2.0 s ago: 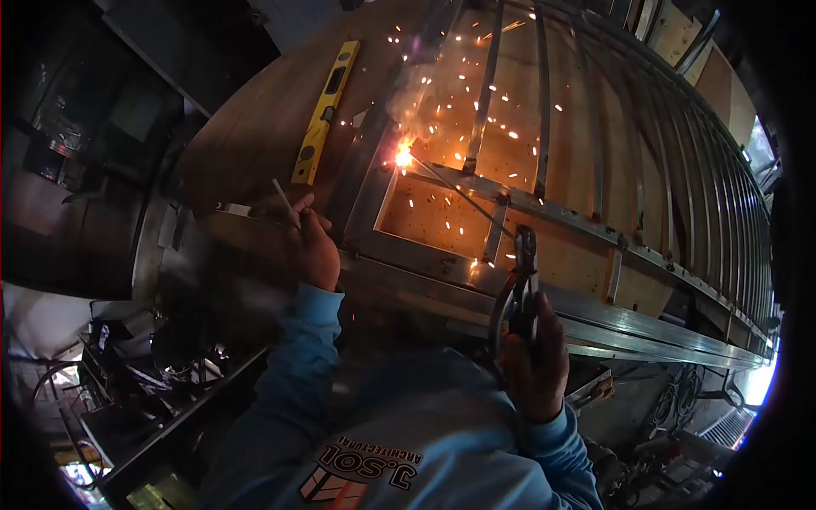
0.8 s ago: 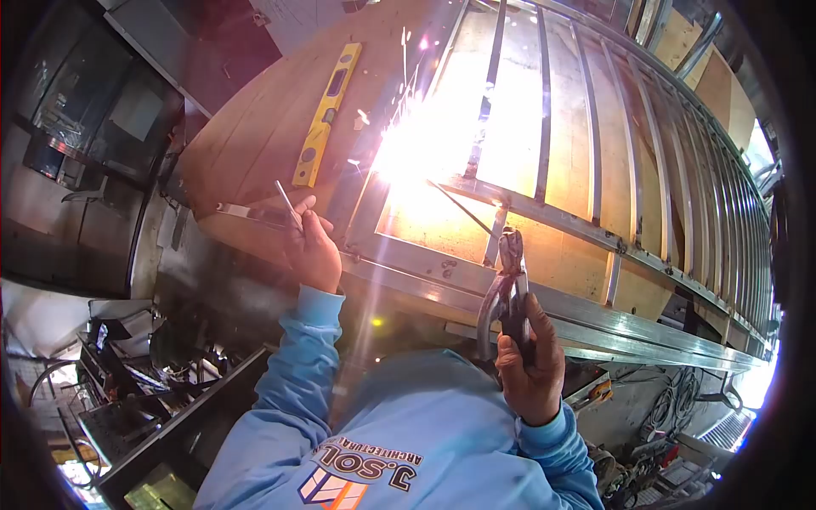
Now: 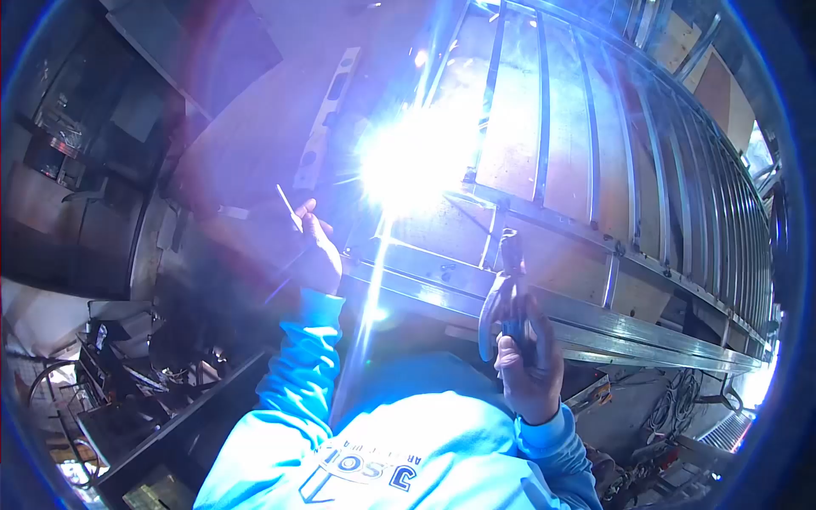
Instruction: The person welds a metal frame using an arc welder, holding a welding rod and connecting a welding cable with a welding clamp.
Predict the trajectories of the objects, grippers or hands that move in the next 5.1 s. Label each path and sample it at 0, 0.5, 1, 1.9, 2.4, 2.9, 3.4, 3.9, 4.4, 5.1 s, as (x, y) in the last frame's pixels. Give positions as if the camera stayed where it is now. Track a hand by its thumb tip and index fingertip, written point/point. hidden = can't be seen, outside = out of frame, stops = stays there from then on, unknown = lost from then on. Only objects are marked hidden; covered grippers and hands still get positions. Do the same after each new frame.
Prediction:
welding electrode holder clamp: (509, 293) (511, 361) (564, 315) (514, 327) (524, 330) (518, 327) (515, 322) stops
welding rod: (469, 214) hidden hidden hidden (432, 300) (426, 294) (420, 289) (418, 285) stops
white cigarette: (288, 207) (252, 251) (433, 333) hidden hidden hidden hidden hidden hidden hidden
left hand: (309, 213)/(316, 203) (262, 258)/(265, 249) (438, 328)/(428, 300) (489, 349)/(478, 314) (482, 349)/(472, 314) (487, 346)/(475, 317) (485, 345)/(473, 320) (485, 348)/(470, 326) (484, 343)/(467, 318) (486, 340)/(474, 317)
right hand: (507, 346)/(529, 302) (519, 409)/(535, 365) (574, 364)/(583, 317) (547, 350)/(534, 309) (555, 357)/(551, 330) (546, 354)/(537, 321) (544, 354)/(541, 323) (545, 353)/(535, 317) stops

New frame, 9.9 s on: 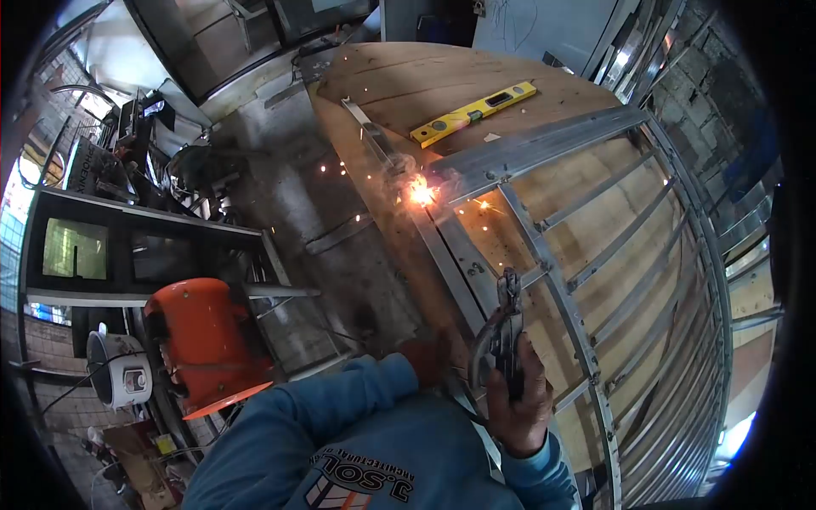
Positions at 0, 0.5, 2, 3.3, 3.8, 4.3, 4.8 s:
welding rod: (464, 238) (476, 242) (475, 243) (486, 247) stops

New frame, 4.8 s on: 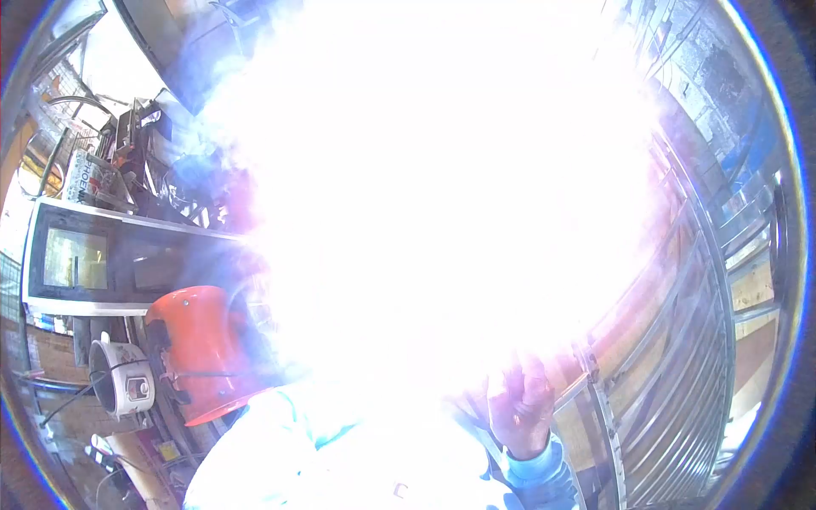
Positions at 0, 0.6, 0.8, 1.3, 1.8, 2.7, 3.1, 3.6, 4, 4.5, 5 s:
welding electrode holder clamp: (509, 335) (507, 334) (504, 336) (507, 332) (513, 335) (507, 330) (509, 329) (491, 327) (491, 323) (485, 320) (485, 319)
welding rod: (470, 247) (469, 246) (469, 246) (470, 244) (475, 244) (473, 244) (472, 244) (461, 239) (452, 235) (456, 246) (448, 234)
right hand: (501, 380)/(520, 336) (499, 380)/(523, 341) (496, 386)/(519, 341) (499, 382)/(521, 340) (499, 376)/(528, 341) (500, 376)/(521, 334) (493, 372)/(520, 338) (487, 368)/(504, 329) (476, 365)/(504, 330) (484, 367)/(502, 322) (476, 364)/(502, 324)

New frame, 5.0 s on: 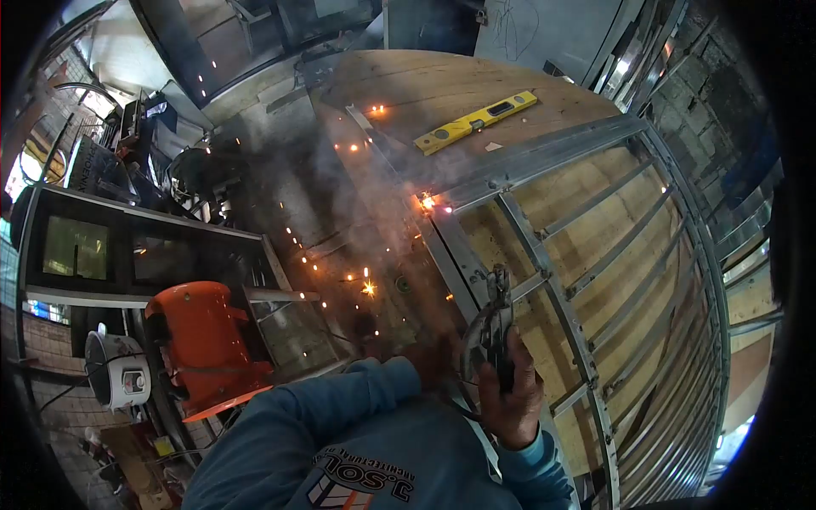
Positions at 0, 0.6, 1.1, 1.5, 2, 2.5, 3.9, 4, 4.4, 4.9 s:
right hand: (486, 368)/(513, 330) (485, 366)/(514, 333) (487, 370)/(508, 325) (481, 369)/(509, 332) (486, 370)/(513, 329) (481, 364)/(497, 340) (487, 362)/(512, 325) stops

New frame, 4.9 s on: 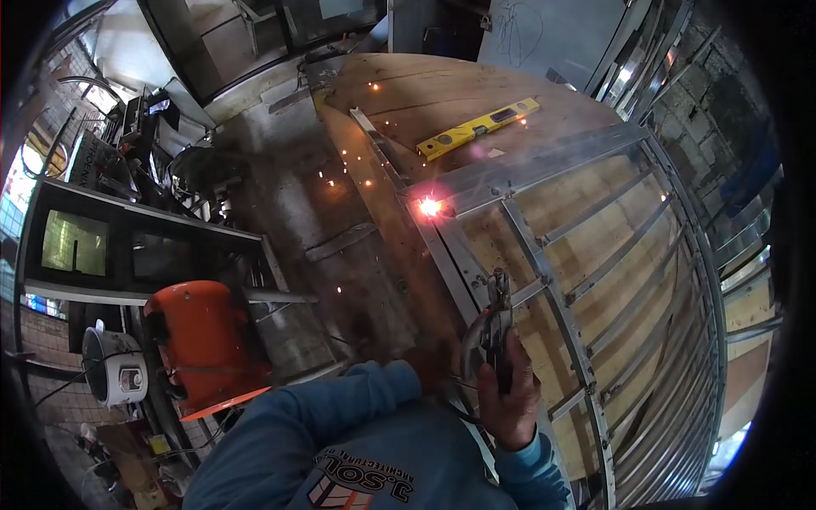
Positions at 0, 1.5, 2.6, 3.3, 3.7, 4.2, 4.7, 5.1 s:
welding electrode holder clamp: (497, 328) (495, 327) (490, 323) (495, 323) (496, 322) (491, 320) (492, 321) (522, 328)
welding rod: (464, 245) (462, 244) (466, 250) (472, 251) (466, 242) (464, 242) (461, 240) (491, 245)
right hand: (489, 369)/(513, 334) (484, 367)/(509, 331) (481, 368)/(505, 327) (487, 365)/(510, 326) (488, 362)/(515, 325) (478, 362)/(503, 324) (482, 363)/(506, 324) (506, 369)/(537, 334)

